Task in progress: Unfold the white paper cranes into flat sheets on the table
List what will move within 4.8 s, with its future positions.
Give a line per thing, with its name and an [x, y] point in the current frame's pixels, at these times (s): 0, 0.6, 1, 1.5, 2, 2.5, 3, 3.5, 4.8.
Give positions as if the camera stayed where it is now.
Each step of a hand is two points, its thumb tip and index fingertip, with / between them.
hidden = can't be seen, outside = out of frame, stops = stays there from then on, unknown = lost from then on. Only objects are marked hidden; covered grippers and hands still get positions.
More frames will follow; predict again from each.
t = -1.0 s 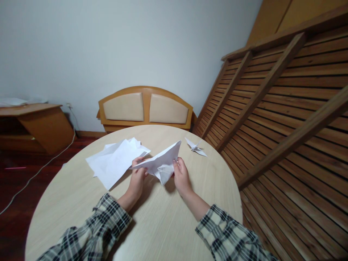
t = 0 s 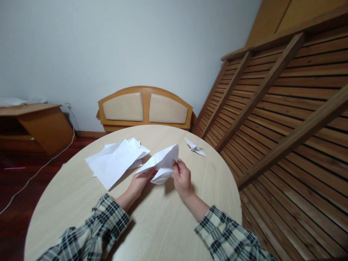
white origami crane paper: [162, 163] [166, 160] [165, 161] [160, 159] [155, 158] [150, 159] [143, 156] [144, 160] [101, 159]
left hand: [156, 167]/[156, 167] [143, 160]/[145, 160] [153, 167]/[154, 162] [147, 161]/[147, 170] [139, 156]/[140, 165] [135, 156]/[132, 166] [126, 154]/[127, 162] [132, 156]/[133, 163] [103, 157]/[90, 150]
right hand: [173, 163]/[169, 161] [177, 158]/[174, 163] [177, 158]/[174, 161] [176, 159]/[174, 166] [174, 158]/[173, 155] [172, 165]/[163, 166] [162, 171]/[161, 162] [166, 166]/[164, 161] [190, 149]/[193, 143]

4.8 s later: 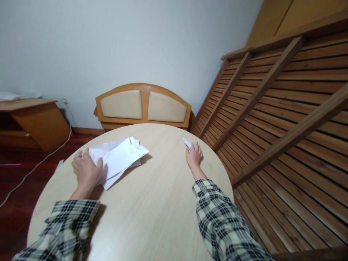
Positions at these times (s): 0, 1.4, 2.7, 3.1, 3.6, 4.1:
white origami crane paper: [189, 144] [160, 181] [157, 177] [152, 171] [152, 173] [160, 166]
left hand: [102, 157]/[89, 149] [149, 172]/[153, 169] [154, 175]/[152, 178] [150, 170]/[149, 174] [151, 171]/[150, 175] [156, 178]/[153, 176]
right hand: [188, 149]/[191, 143] [158, 176]/[157, 173] [161, 171]/[158, 167] [163, 169]/[162, 162] [158, 175]/[160, 171] [165, 168]/[168, 164]

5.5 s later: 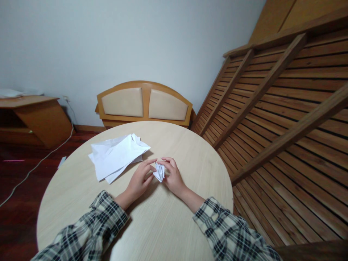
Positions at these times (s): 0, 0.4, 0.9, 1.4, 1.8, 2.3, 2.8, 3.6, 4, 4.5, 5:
white origami crane paper: [159, 172] [158, 165] [157, 165] [150, 171] [153, 175] [154, 176] [154, 175] [153, 172] [152, 172] [148, 171] [146, 168]
left hand: [152, 174]/[156, 173] [153, 171]/[155, 169] [156, 169]/[157, 169] [151, 164]/[151, 165] [153, 166]/[149, 169] [153, 166]/[149, 170] [152, 166]/[150, 169] [153, 167]/[149, 170] [154, 168]/[151, 171] [150, 166]/[148, 169] [144, 161]/[143, 163]
right hand: [159, 173]/[156, 163] [159, 170]/[159, 166] [158, 171]/[158, 159] [155, 177]/[150, 173] [156, 174]/[155, 173] [156, 175]/[158, 157] [153, 176]/[154, 172] [162, 170]/[156, 161] [164, 169]/[159, 162] [162, 168]/[160, 167] [161, 172]/[159, 171]

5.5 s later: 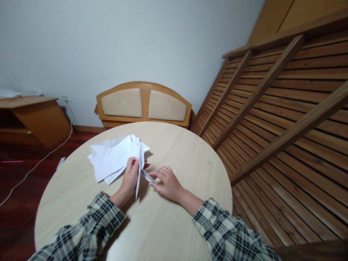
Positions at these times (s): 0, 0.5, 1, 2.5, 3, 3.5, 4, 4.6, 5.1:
white origami crane paper: [142, 169] [148, 173] [152, 172] [154, 168] [153, 171] [154, 169] [156, 167] [154, 169] [156, 172]
left hand: [140, 159]/[140, 162] [149, 165]/[144, 161] [154, 169]/[149, 162] [151, 168]/[147, 161] [149, 171]/[155, 166] [151, 169]/[152, 164] [152, 169]/[153, 166] [148, 164]/[148, 170] [151, 170]/[153, 171]
right hand: [150, 184]/[148, 176] [154, 180]/[150, 180] [156, 172]/[155, 174] [159, 170]/[160, 167] [158, 173]/[156, 168] [158, 170]/[161, 169] [158, 170]/[162, 167] [160, 168]/[163, 158] [159, 168]/[158, 166]

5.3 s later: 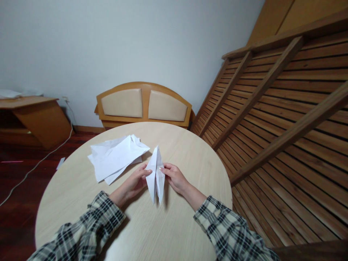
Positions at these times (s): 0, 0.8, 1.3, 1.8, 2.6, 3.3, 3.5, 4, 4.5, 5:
white origami crane paper: [156, 173] [156, 172] [153, 170] [154, 169] [156, 173] [149, 175] [149, 176] [146, 182] [152, 168] [160, 162]
left hand: [153, 172]/[155, 167] [154, 169]/[156, 169] [151, 165]/[149, 168] [149, 164]/[148, 159] [154, 167]/[153, 170] [150, 164]/[150, 168] [151, 164]/[151, 168] [154, 168]/[154, 168] [148, 164]/[154, 162] [153, 167]/[150, 159]
right hand: [159, 170]/[158, 167] [161, 169]/[158, 165] [159, 171]/[161, 167] [159, 168]/[158, 161] [163, 167]/[160, 165] [158, 170]/[157, 174] [158, 171]/[157, 174] [160, 176]/[154, 167] [162, 166]/[162, 170] [161, 171]/[170, 153]

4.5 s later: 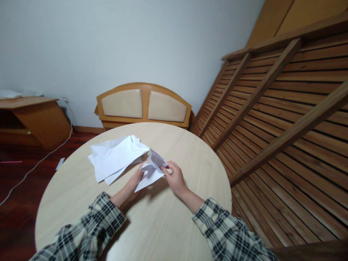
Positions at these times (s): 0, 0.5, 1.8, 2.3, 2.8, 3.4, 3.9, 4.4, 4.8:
white origami crane paper: [152, 169] [160, 162] [156, 159] [157, 164] [155, 170] [153, 160] [152, 156] [153, 160] [153, 162]
left hand: [148, 165]/[154, 163] [153, 168]/[150, 159] [149, 166]/[148, 161] [151, 170]/[148, 168] [149, 171]/[151, 165] [144, 165]/[145, 164] [134, 158]/[135, 160] [131, 157]/[133, 159] [131, 158]/[132, 158]
right hand: [162, 167]/[162, 171] [161, 172]/[170, 153] [167, 163]/[167, 160] [170, 162]/[170, 163] [167, 166]/[167, 165] [168, 163]/[168, 161] [172, 160]/[166, 160] [172, 158]/[164, 160] [163, 166]/[161, 162]

